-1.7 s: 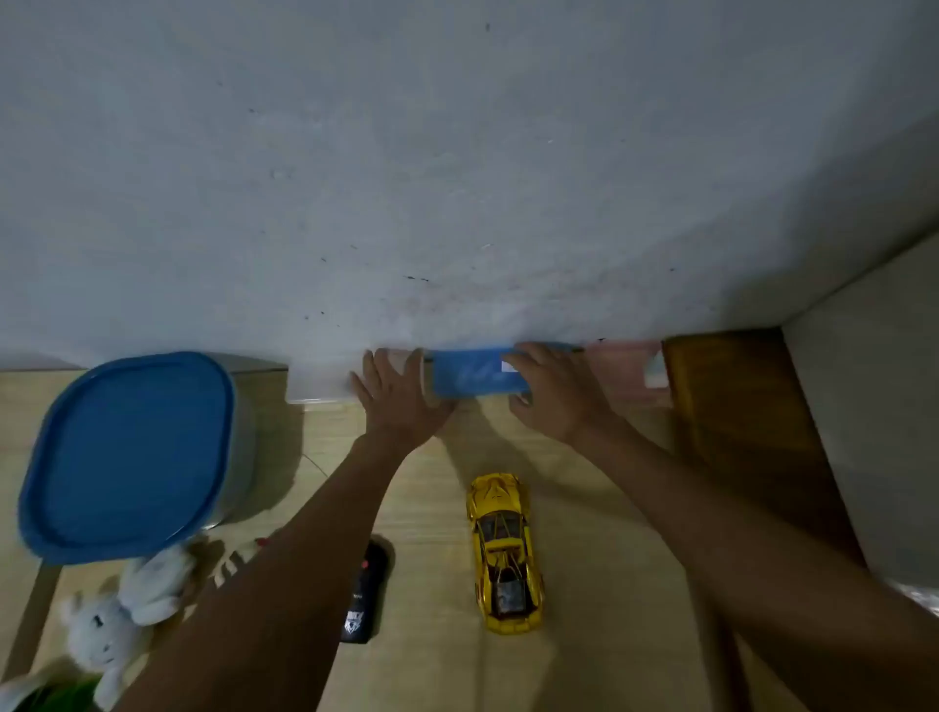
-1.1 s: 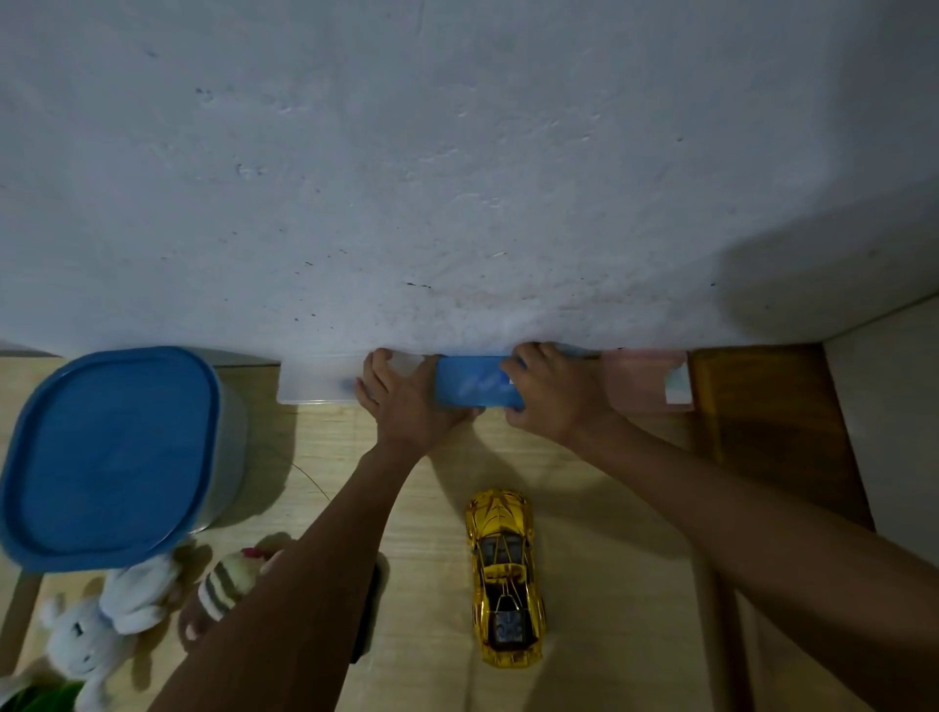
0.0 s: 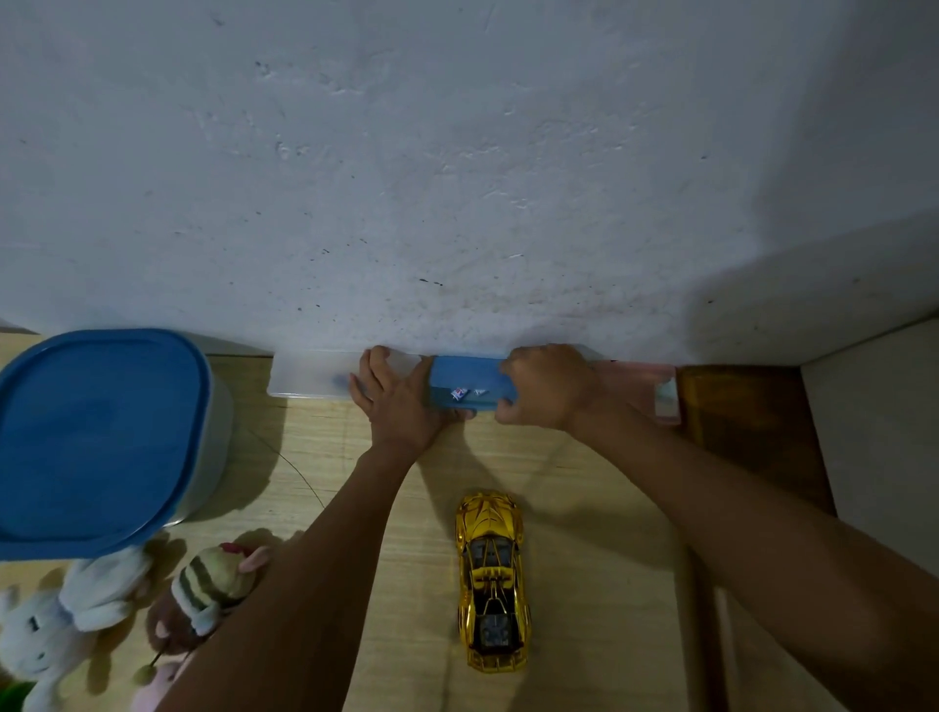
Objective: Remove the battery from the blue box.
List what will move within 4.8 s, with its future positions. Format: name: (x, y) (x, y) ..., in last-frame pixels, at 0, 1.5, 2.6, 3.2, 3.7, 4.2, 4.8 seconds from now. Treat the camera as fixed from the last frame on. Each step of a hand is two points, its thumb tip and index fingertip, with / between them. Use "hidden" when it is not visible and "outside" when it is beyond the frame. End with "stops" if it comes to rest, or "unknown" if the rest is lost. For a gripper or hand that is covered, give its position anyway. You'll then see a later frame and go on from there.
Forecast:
small blue plastic box: (505, 385) (510, 384) (514, 388) (517, 384) (522, 381) (520, 380) (526, 391)
bunch of blue and white batteries: (469, 395) (476, 393) (480, 397) (472, 393) (467, 398) (515, 379) (575, 434)
left hand: (473, 408)/(433, 356) (472, 410)/(433, 361) (482, 413)/(442, 361) (478, 417)/(454, 365) (481, 417)/(457, 370) (479, 412)/(450, 367) (496, 396)/(486, 370)
right hand: (502, 395)/(511, 378) (498, 400)/(475, 378) (488, 398)/(488, 397) (478, 396)/(471, 383) (475, 409)/(472, 383) (508, 387)/(507, 373) (565, 434)/(555, 439)

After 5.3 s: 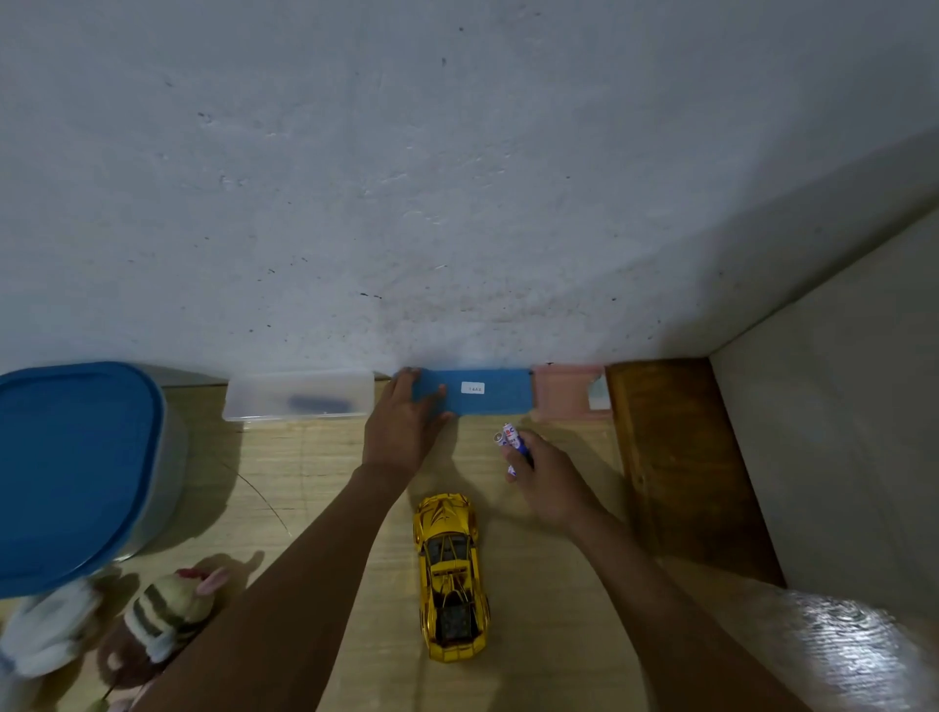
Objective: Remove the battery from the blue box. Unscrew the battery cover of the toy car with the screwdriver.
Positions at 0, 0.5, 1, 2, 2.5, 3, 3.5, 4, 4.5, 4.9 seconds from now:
bunch of blue and white batteries: (514, 443) (479, 423) (484, 434) (468, 430) (476, 425) stops
clear plastic box: (299, 396) (299, 396) (299, 396) (299, 396) (294, 398) (280, 396) (290, 398) (302, 398) stops
left hand: (448, 415)/(434, 385) (435, 410)/(433, 390) (438, 405)/(433, 387) (389, 413)/(390, 388) (286, 424)/(261, 413) (266, 419)/(250, 401) (270, 425)/(257, 408) (283, 420)/(260, 407) (251, 408)/(254, 412) (235, 427)/(250, 446)
right hand: (504, 444)/(500, 436) (478, 425)/(483, 414) (490, 457)/(491, 436) (480, 440)/(479, 420) (316, 428)/(303, 388) (300, 411)/(305, 393) (287, 380)/(290, 362) (297, 402)/(303, 390) (303, 403)/(316, 405) (294, 404)/(302, 400)

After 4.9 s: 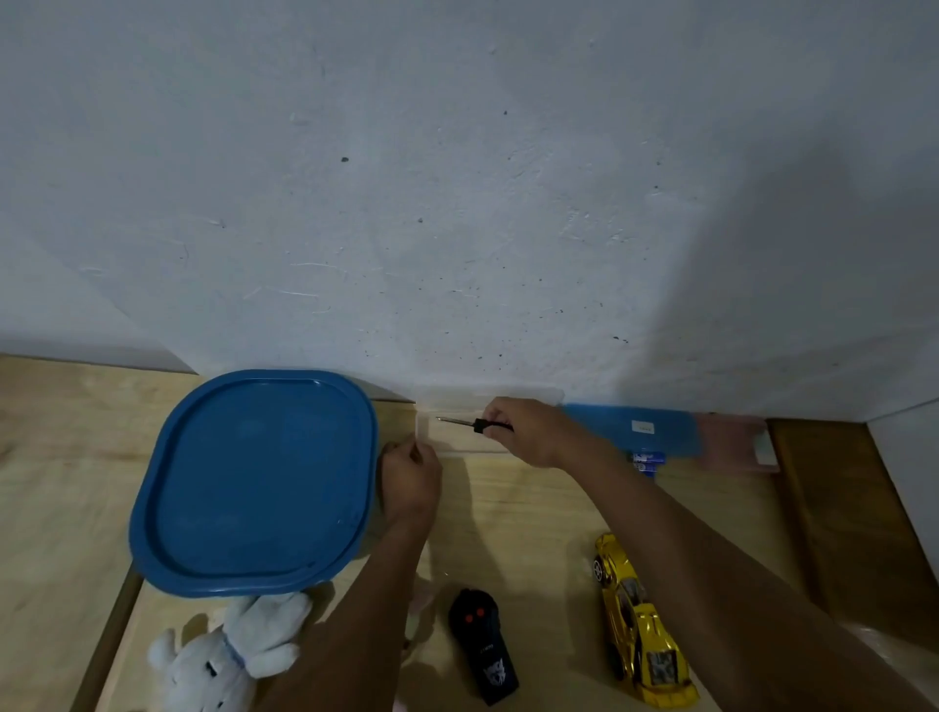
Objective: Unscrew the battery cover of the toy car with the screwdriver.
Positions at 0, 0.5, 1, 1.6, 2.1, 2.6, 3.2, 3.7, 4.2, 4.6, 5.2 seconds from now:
black-handled screwdriver: (481, 426) (503, 426) (651, 510) (745, 588) (741, 602) (703, 584) (680, 578) (695, 571) (706, 563) (660, 589) (694, 577)
gold toy car: (640, 624) (640, 624) (640, 624) (642, 604) (702, 631) (689, 644) (680, 663) (701, 673) (648, 634) (676, 667) (626, 610)
left hand: (419, 444)/(432, 464) (421, 453)/(432, 471) (564, 511)/(553, 497) (683, 622)/(593, 548) (706, 618)/(698, 606) (646, 595)/(695, 619) (648, 606)/(695, 648) (673, 628)/(655, 592) (608, 591)/(644, 603) (647, 621)/(660, 591) (604, 577)/(625, 570)
right hand: (484, 428)/(485, 425) (510, 431)/(501, 422) (661, 530)/(654, 525) (755, 613)/(760, 628) (752, 652)/(755, 655) (708, 659)/(700, 576) (702, 659)/(671, 598) (695, 636)/(694, 637) (741, 616)/(719, 620) (682, 652)/(649, 582) (734, 619)/(718, 616)

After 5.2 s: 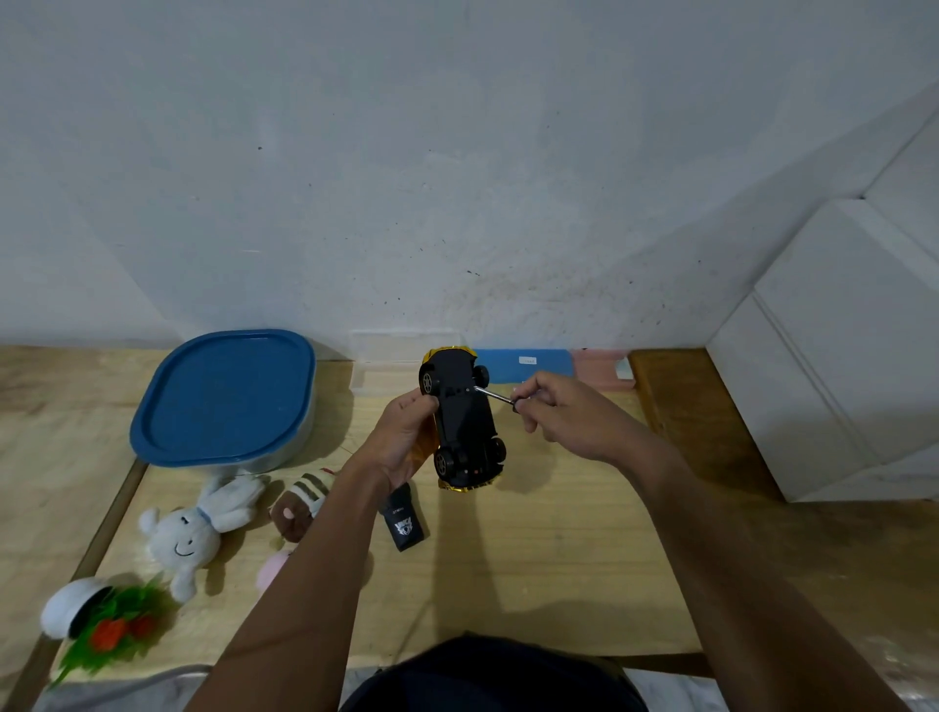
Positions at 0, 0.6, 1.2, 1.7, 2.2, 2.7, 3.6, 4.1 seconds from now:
black-handled screwdriver: (514, 402) (510, 404) (507, 392) (507, 388) (500, 385) (496, 384) (498, 370) (503, 367)
gold toy car: (461, 418) (462, 419) (460, 420) (454, 418) (448, 412) (443, 409) (446, 398) (451, 396)
left hand: (448, 403)/(464, 399) (450, 406)/(467, 396) (452, 409)/(466, 397) (446, 405)/(462, 396) (442, 401)/(458, 391) (436, 397)/(450, 388) (439, 387)/(454, 375) (444, 383)/(460, 369)
right hand: (517, 400)/(511, 405) (514, 401)/(507, 407) (505, 392)/(503, 382) (508, 392)/(524, 393) (508, 375)/(512, 395) (496, 384)/(522, 396) (503, 360)/(532, 385) (502, 375)/(541, 382)

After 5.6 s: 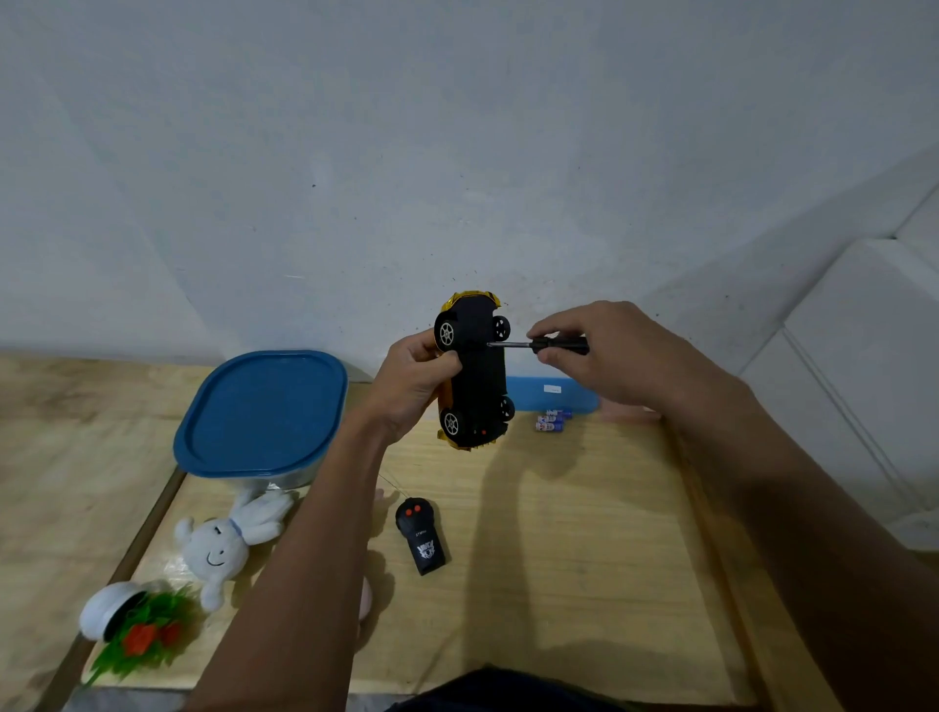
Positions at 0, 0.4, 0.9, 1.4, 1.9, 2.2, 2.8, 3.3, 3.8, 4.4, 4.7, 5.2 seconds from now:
black-handled screwdriver: (536, 345) (537, 346) (539, 356) (534, 359) (532, 358) (527, 355) (528, 362) (527, 370) (527, 375) (528, 376) (527, 379) (529, 385)
gold toy car: (472, 370) (474, 374) (475, 381) (472, 385) (473, 389) (472, 389) (473, 393) (476, 403) (475, 404) (477, 409) (476, 410) (480, 417)
left hand: (462, 358)/(480, 342) (464, 363)/(482, 348) (469, 368)/(485, 352) (465, 374)/(482, 357) (466, 376)/(480, 361) (463, 379)/(478, 362) (463, 380)/(479, 365) (469, 387)/(483, 374) (465, 390)/(479, 375) (468, 395)/(483, 379) (468, 396)/(482, 382) (470, 404)/(485, 388)
right hand: (537, 347)/(524, 333) (544, 343)/(541, 338) (554, 345)/(572, 380) (530, 354)/(569, 383) (527, 347)/(527, 354) (531, 357)/(519, 343) (525, 364)/(524, 353) (519, 370)/(520, 362) (517, 377)/(526, 367) (534, 376)/(516, 365) (526, 378)/(521, 372) (533, 385)/(519, 375)

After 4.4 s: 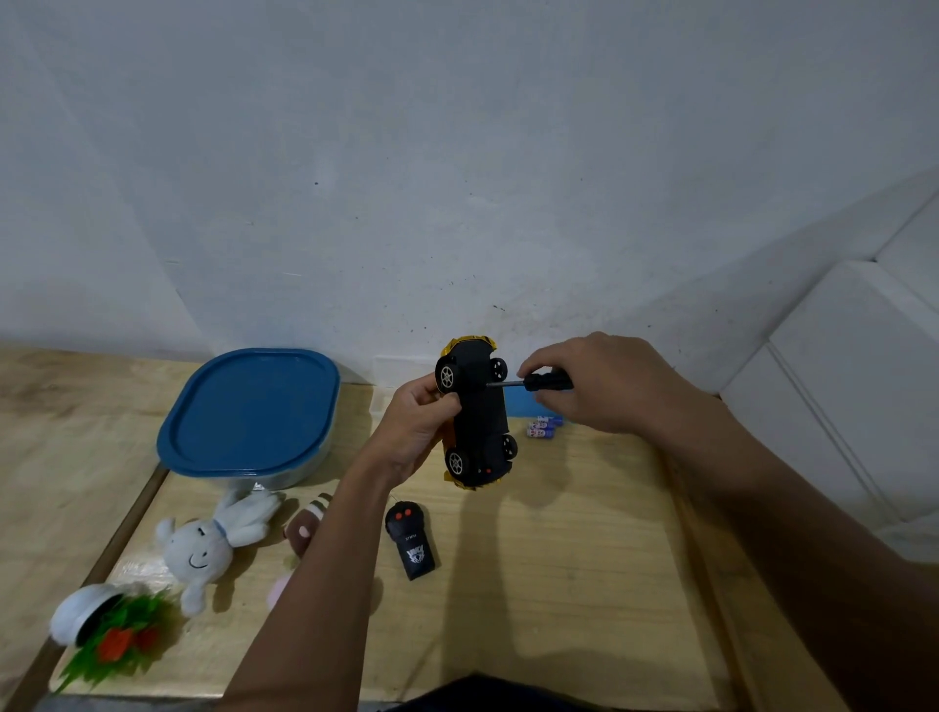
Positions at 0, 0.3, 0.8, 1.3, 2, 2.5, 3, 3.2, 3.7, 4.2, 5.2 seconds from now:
black-handled screwdriver: (528, 382) (527, 384) (528, 390) (526, 395) (521, 392) (523, 392) (530, 400) (527, 404) (498, 399) (497, 409) (513, 404)
gold toy car: (475, 413) (474, 414) (477, 421) (476, 423) (473, 426) (474, 426) (477, 430) (475, 429) (481, 436) (485, 445) (477, 445)
left hand: (467, 398)/(482, 383) (466, 399)/(481, 386) (468, 407)/(483, 392) (468, 407)/(483, 393) (465, 411)/(479, 400) (463, 413)/(478, 402) (465, 415)/(480, 404) (464, 414)/(477, 402) (469, 414)/(488, 404) (479, 423)/(492, 416) (469, 419)/(488, 420)
right hand: (534, 382)/(516, 370) (527, 384)/(520, 378) (533, 390)/(518, 380) (524, 390)/(539, 412) (525, 384)/(515, 382) (520, 386)/(523, 381) (521, 398)/(524, 383) (518, 398)/(530, 395) (489, 423)/(483, 392) (493, 434)/(495, 411) (496, 429)/(498, 417)

